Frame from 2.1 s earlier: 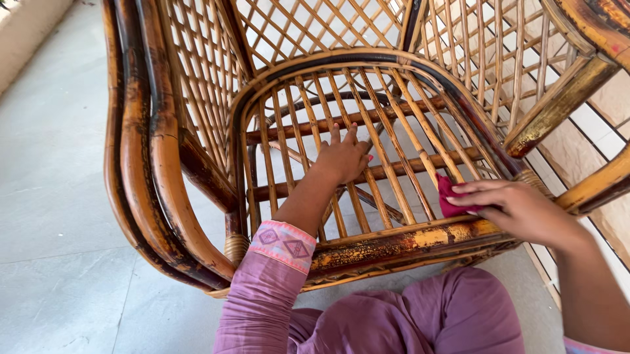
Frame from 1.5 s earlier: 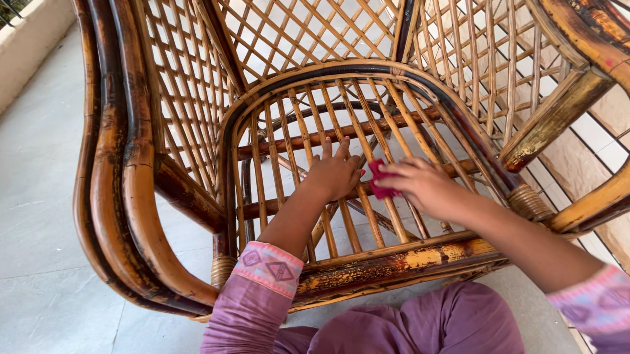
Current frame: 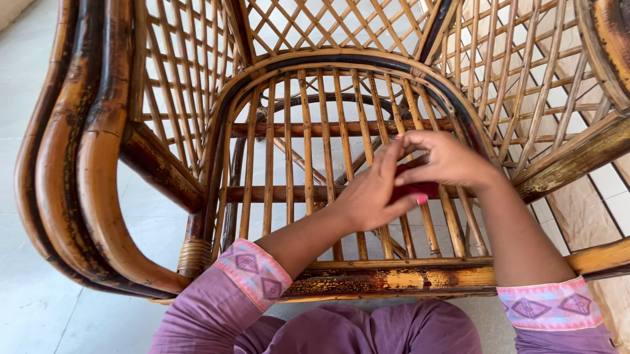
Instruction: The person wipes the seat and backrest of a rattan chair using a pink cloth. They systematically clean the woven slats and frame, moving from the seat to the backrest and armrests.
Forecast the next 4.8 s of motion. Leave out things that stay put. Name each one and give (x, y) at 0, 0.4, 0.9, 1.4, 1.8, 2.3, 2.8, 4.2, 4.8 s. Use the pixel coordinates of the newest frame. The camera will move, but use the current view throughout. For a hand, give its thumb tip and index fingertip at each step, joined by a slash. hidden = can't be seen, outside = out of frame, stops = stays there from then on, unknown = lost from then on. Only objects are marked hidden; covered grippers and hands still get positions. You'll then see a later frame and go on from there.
pink cloth: (413, 187) (419, 201) (403, 255) (369, 205) (370, 229) (357, 209) (354, 223) (329, 260) (317, 185)
left hand: (421, 194)/(399, 136) (404, 217)/(427, 191) (381, 255)/(418, 248) (339, 205)/(374, 195) (348, 233)/(377, 218) (337, 213)/(364, 203) (335, 232)/(360, 218) (287, 267)/(329, 246) (299, 185)/(317, 177)
right hand: (396, 178)/(389, 156) (407, 149)/(409, 140) (400, 150)/(401, 141) (398, 151)/(393, 142) (400, 148)/(393, 137) stops

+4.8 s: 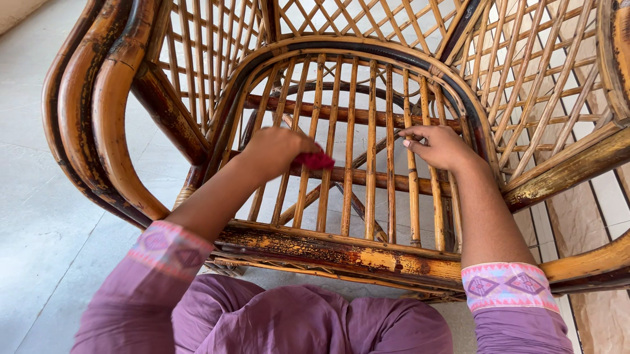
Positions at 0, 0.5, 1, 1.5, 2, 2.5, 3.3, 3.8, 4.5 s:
pink cloth: (315, 160) (312, 178) (264, 202) (283, 154) (265, 208) (257, 155) (246, 155) (216, 152) (245, 108)
left hand: (298, 156)/(316, 153) (287, 172)/(309, 176) (239, 198)/(271, 192) (264, 155)/(278, 148) (236, 213)/(263, 198) (240, 167)/(246, 158) (233, 177)/(229, 178) (252, 150)/(251, 145) (266, 95)/(256, 81)

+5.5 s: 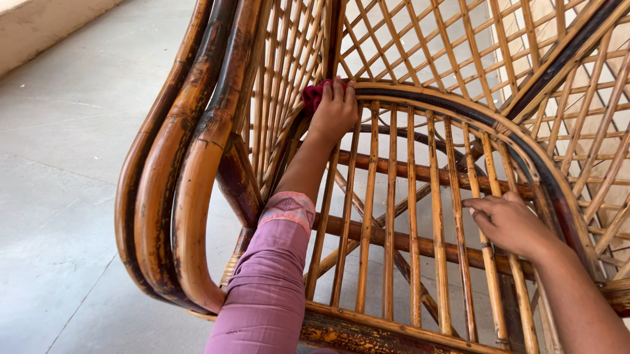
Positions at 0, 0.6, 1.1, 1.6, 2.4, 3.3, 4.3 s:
pink cloth: (317, 94) (290, 111) (280, 144) (263, 196) (241, 270) outside (293, 300)
left hand: (347, 105)/(350, 90) (319, 116)/(316, 100) (308, 140)/(298, 125) (302, 189)/(291, 172) (278, 264)/(267, 251) outside (200, 312)/(217, 257)
right hand: (473, 215)/(467, 204) (477, 211)/(473, 201) (482, 205)/(474, 194) (490, 215)/(481, 196) (493, 231)/(486, 209) outside/(331, 335) (255, 305)/(301, 273)

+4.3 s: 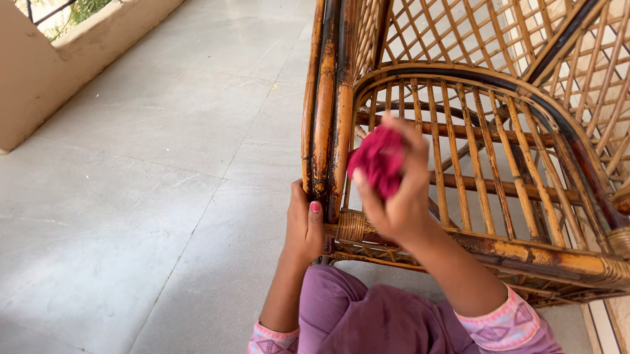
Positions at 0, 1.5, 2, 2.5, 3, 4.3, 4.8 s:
pink cloth: (380, 161) (307, 80) (307, 83) (305, 83) (297, 54) hidden outside
left hand: (315, 199)/(311, 177) (318, 180)/(317, 167) (332, 191)/(318, 173) (340, 196)/(317, 182) (342, 191)/(312, 183) (325, 185)/(293, 181) (334, 192)/(302, 179)
right hand: (356, 173)/(384, 142) (310, 92)/(311, 66) (308, 94)/(309, 70) (307, 94)/(309, 72) (302, 67)/(299, 53) unknown

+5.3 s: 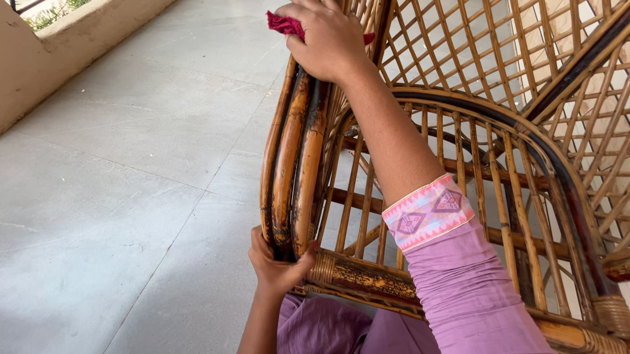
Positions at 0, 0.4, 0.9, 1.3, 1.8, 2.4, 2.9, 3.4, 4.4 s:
pink cloth: (289, 26) (287, 93) (484, 227) (555, 279) (539, 280) (524, 282) (541, 294) (534, 296) (412, 105)
rattan armchair: (433, 189) (433, 189) (433, 189) (433, 189) (431, 199) (432, 193) (456, 200) (466, 189) (466, 189)
left hand: (313, 241)/(281, 226) (309, 246)/(280, 228) (306, 245)/(280, 227) (309, 243)/(283, 225) (308, 243)/(283, 225) (303, 239)/(275, 223) (308, 254)/(276, 237) (303, 250)/(256, 246) (409, 163)/(399, 128)
right hand: (295, 39)/(284, 11) (285, 106)/(271, 79) (470, 223)/(467, 207) (553, 286)/(564, 273) (523, 290)/(549, 271) (517, 294)/(534, 263) (538, 307)/(548, 276) (535, 312)/(540, 277) (389, 119)/(414, 86)

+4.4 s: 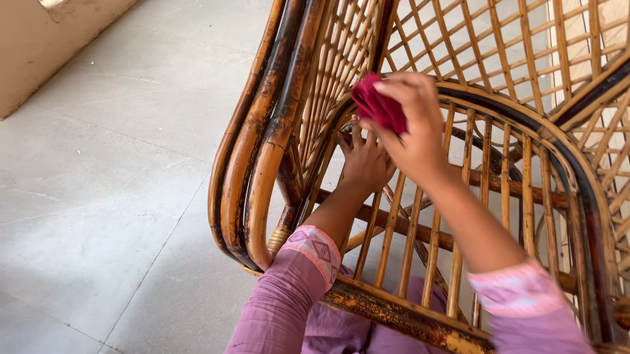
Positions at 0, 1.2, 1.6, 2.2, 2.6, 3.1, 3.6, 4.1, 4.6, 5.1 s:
pink cloth: (380, 104) (329, 103) (320, 106) (310, 113) (304, 129) (329, 165) (316, 101) (310, 117) (314, 153) (331, 98)
left hand: (396, 159)/(388, 122) (370, 74)/(359, 37) unknown
right hand: (358, 118)/(380, 85) (306, 99)/(311, 83) (307, 109)/(314, 84) (303, 127)/(305, 105) (304, 146)/(302, 126) (320, 169)/(309, 150) (316, 116)/(317, 90) (306, 135)/(308, 108) (318, 162)/(304, 137) (335, 118)/(324, 79)

